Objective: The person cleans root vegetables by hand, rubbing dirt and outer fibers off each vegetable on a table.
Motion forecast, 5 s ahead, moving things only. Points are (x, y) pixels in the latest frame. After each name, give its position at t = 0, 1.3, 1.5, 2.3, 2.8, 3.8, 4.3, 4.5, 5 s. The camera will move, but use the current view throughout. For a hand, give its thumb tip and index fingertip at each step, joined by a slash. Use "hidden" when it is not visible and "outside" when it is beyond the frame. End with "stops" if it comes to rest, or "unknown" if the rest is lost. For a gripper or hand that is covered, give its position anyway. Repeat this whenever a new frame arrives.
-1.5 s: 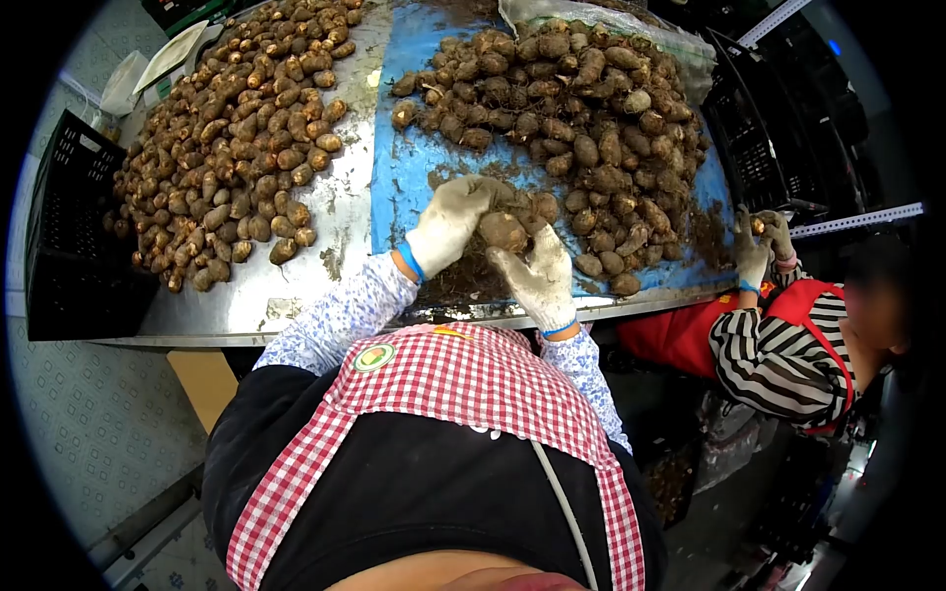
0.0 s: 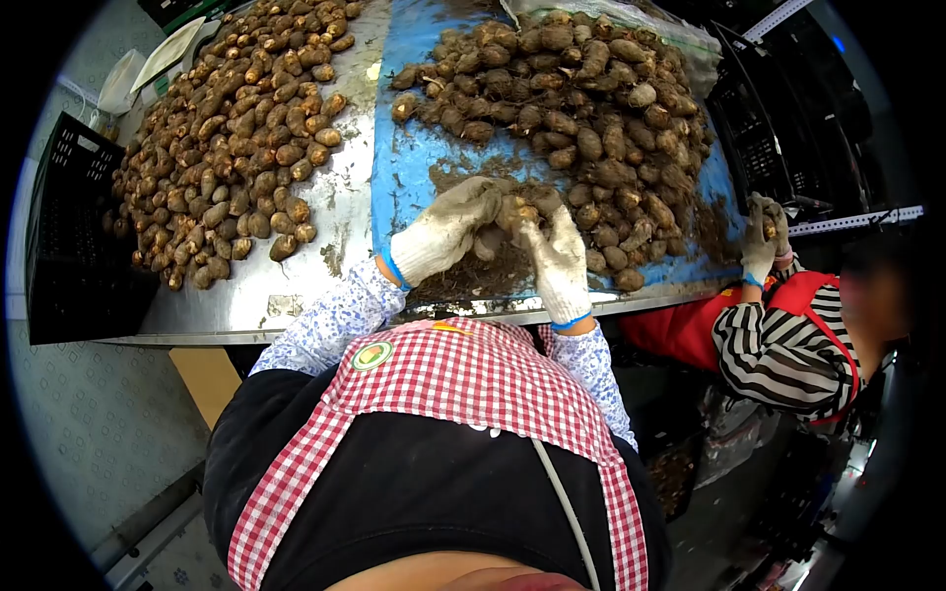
brown taro root: (516, 216) (503, 206) (507, 205) (521, 223) (517, 229) (514, 229) (528, 226) (525, 224) (524, 234)
left hand: (499, 199)/(514, 195) (475, 176)/(480, 175) (480, 176)/(490, 178) (493, 218)/(514, 198) (495, 219)/(510, 202) (500, 225)/(510, 204) (483, 209)/(498, 188) (498, 227)/(514, 195) (513, 222)/(520, 189)
right hand: (523, 223)/(530, 199) (509, 225)/(518, 196) (512, 223)/(522, 196) (511, 243)/(530, 204) (505, 246)/(519, 209) (502, 251)/(516, 213) (524, 252)/(535, 207) (524, 251)/(537, 207) (520, 250)/(526, 211)

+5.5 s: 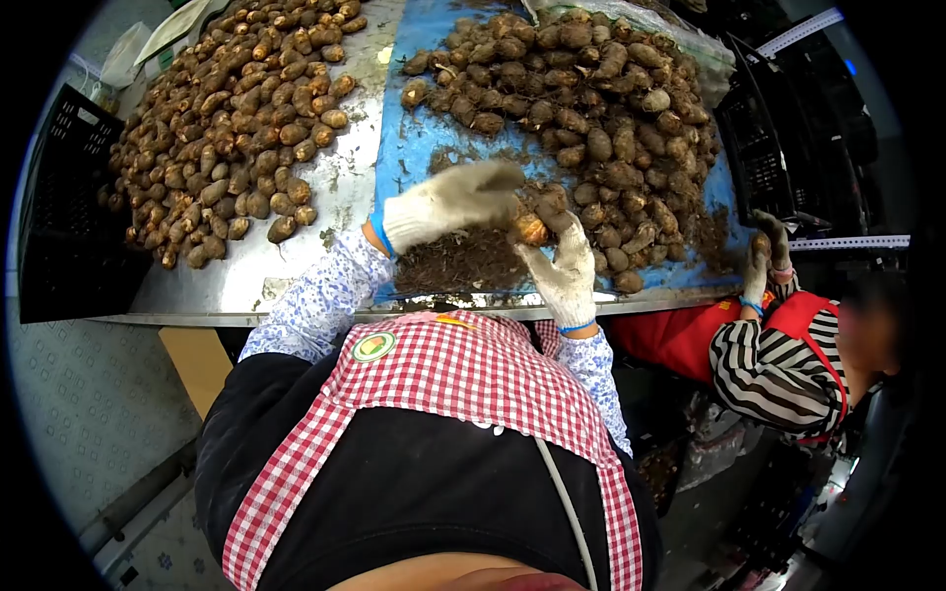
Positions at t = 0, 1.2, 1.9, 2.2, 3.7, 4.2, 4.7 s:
brown taro root: (531, 228) (345, 103) hidden hidden hidden hidden hidden
brown taro root: (599, 260) (610, 256) (549, 203) (528, 197) (494, 183) (519, 196) (513, 179)
left hand: (507, 208)/(514, 183) (324, 101)/(344, 98) (536, 190)/(540, 189) (528, 190)/(532, 206) (476, 157)/(512, 173) (502, 185)/(522, 191) (502, 172)/(501, 150)
right hand: (517, 244)/(539, 207) (587, 257)/(596, 245) (540, 216)/(561, 168) (521, 209)/(534, 170) (507, 209)/(519, 224) (520, 204)/(520, 186) (538, 217)/(538, 215)

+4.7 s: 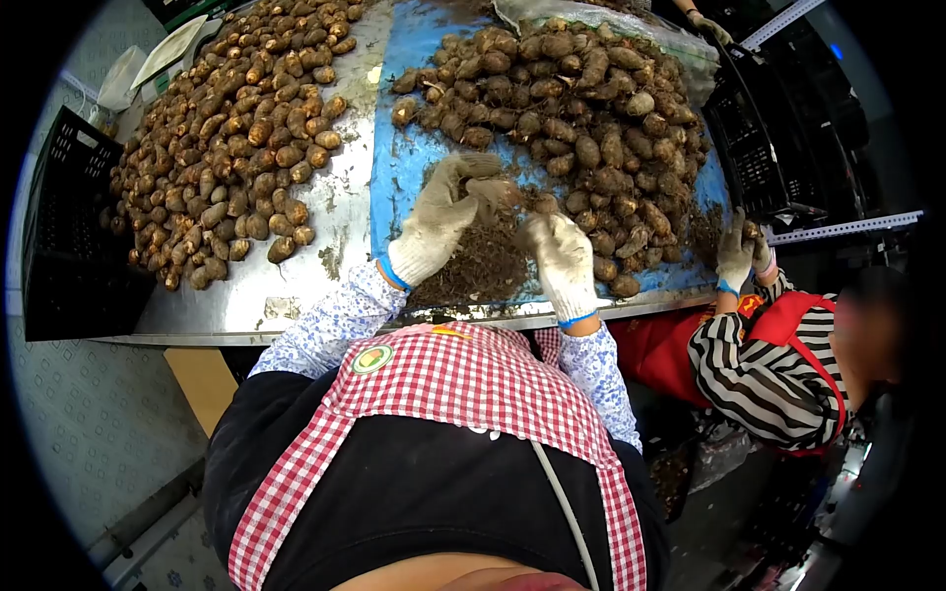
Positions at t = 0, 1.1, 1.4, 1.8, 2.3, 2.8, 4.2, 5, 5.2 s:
brown taro root: (495, 195) (498, 215) (502, 194) (506, 198) (504, 208) (515, 236) (514, 234) (320, 93) hidden
left hand: (487, 188)/(487, 166) (476, 202)/(500, 180) (478, 195)/(487, 171) (477, 206)/(495, 180) (494, 215)/(496, 178) (506, 230)/(517, 204) (493, 226)/(498, 206) (314, 103)/(331, 86) (274, 91)/(291, 79)
right hand: (526, 230)/(526, 228) (508, 224)/(513, 215) (520, 225)/(516, 229) (524, 219)/(534, 234) (542, 216)/(537, 192) (548, 206)/(542, 211) (521, 235)/(517, 215) (559, 229)/(572, 225) (541, 209)/(565, 200)

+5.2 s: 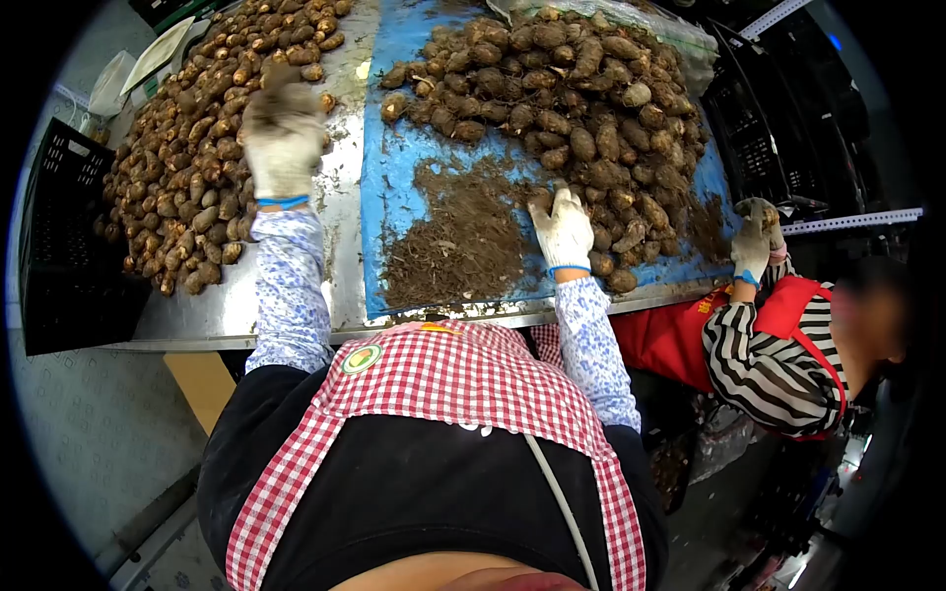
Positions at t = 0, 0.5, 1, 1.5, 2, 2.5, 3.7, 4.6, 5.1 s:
brown taro root: (541, 198) (472, 205) (490, 216) (488, 220) (469, 222) (472, 222) (470, 200) (480, 217) (483, 211)
left hand: (258, 97)/(275, 84) (464, 170)/(493, 194) (481, 201)/(481, 184) (486, 204)/(492, 195) (448, 170)/(479, 179) (448, 177)/(480, 188) (449, 194)/(468, 167) (440, 195)/(471, 197) (442, 223)/(469, 198)
right hand: (537, 206)/(561, 195) (484, 223)/(497, 178) (498, 216)/(503, 196) (498, 203)/(495, 203) (498, 223)/(506, 197) (512, 211)/(515, 208) (489, 224)/(502, 236) (496, 224)/(513, 227) (484, 230)/(506, 237)

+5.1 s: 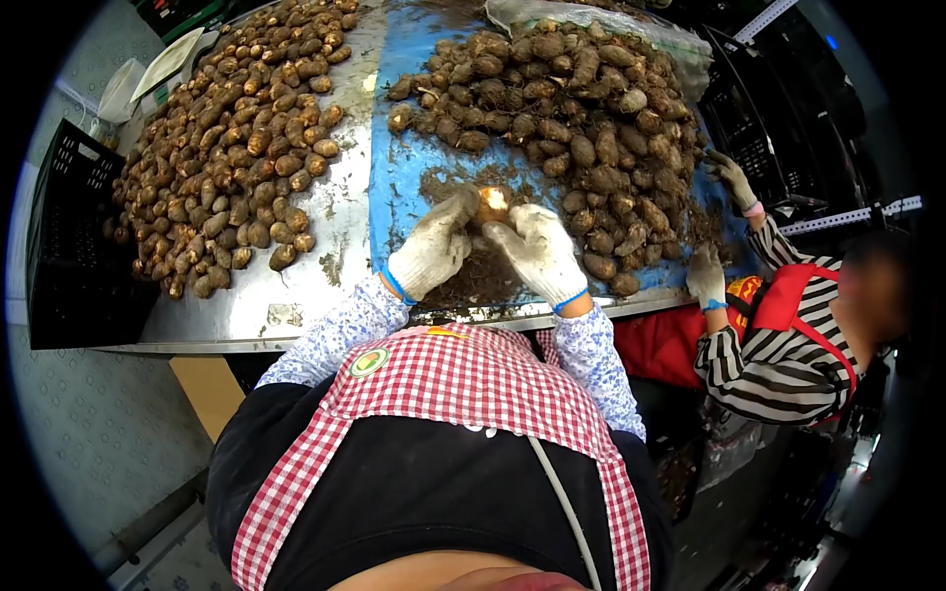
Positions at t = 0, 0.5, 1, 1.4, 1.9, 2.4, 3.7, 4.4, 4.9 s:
brown taro root: (491, 205) (508, 222) (513, 229) (493, 233) (502, 222) (494, 225) (501, 235) (517, 232) (512, 242)
left hand: (451, 224)/(476, 200) (496, 215)/(514, 186) (493, 204)/(501, 193) (486, 192)/(498, 184) (495, 210)/(504, 196) (480, 213)/(498, 195) (468, 198)/(479, 194) (479, 214)/(497, 202) (484, 226)/(499, 217)
right hand: (492, 229)/(512, 237) (505, 232)/(509, 202) (502, 240)/(516, 213) (491, 251)/(505, 211) (517, 223)/(527, 203) (539, 209)/(543, 211) (515, 237)/(502, 215) (524, 254)/(508, 228) (530, 240)/(509, 231)

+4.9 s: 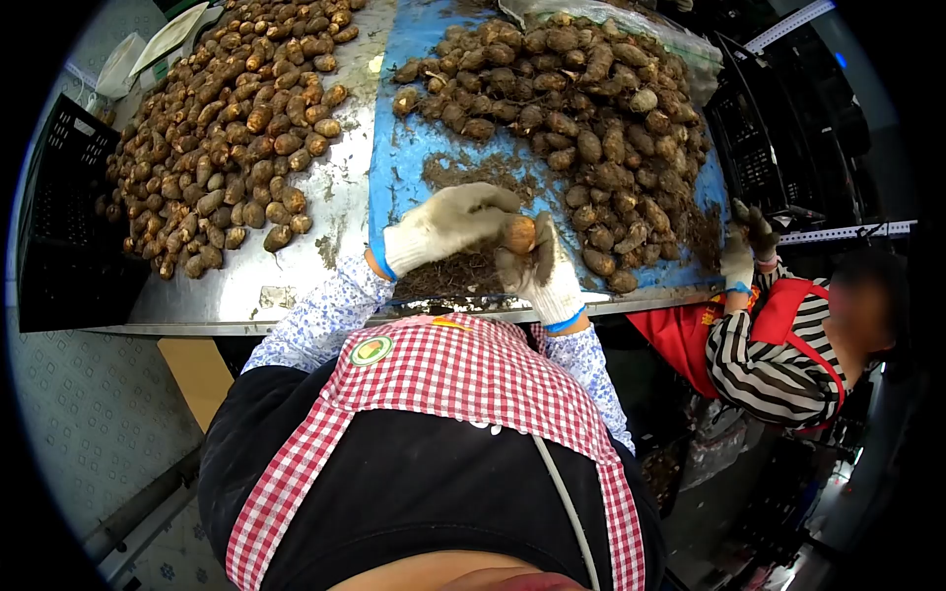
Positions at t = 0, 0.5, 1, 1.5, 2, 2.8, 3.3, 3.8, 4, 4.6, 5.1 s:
brown taro root: (517, 233) (517, 222) (493, 236) (475, 234) (292, 61) hidden hidden hidden hidden hidden hidden
brown taro root: (576, 195) (576, 195) (576, 195) (576, 195) (589, 202) (513, 202) (512, 207) (507, 209) (518, 199) (517, 197) (523, 204)
left hand: (492, 216)/(506, 208) (472, 198)/(476, 156) (479, 211)/(515, 206) (473, 200)/(497, 204) (258, 65)/(284, 44) (496, 179)/(510, 205) (513, 202)/(518, 182) (515, 173)/(525, 164) (505, 164)/(518, 162) (498, 170)/(514, 185) (500, 166)/(532, 185)
right hand: (535, 232)/(514, 222) (511, 244)/(533, 195) (512, 229)/(520, 216) (484, 237)/(498, 243) (582, 215)/(606, 210) (508, 215)/(511, 206) (506, 206)/(494, 205) (502, 208)/(502, 197) (529, 194)/(533, 195) (516, 209)/(507, 216) (516, 217)/(535, 212)

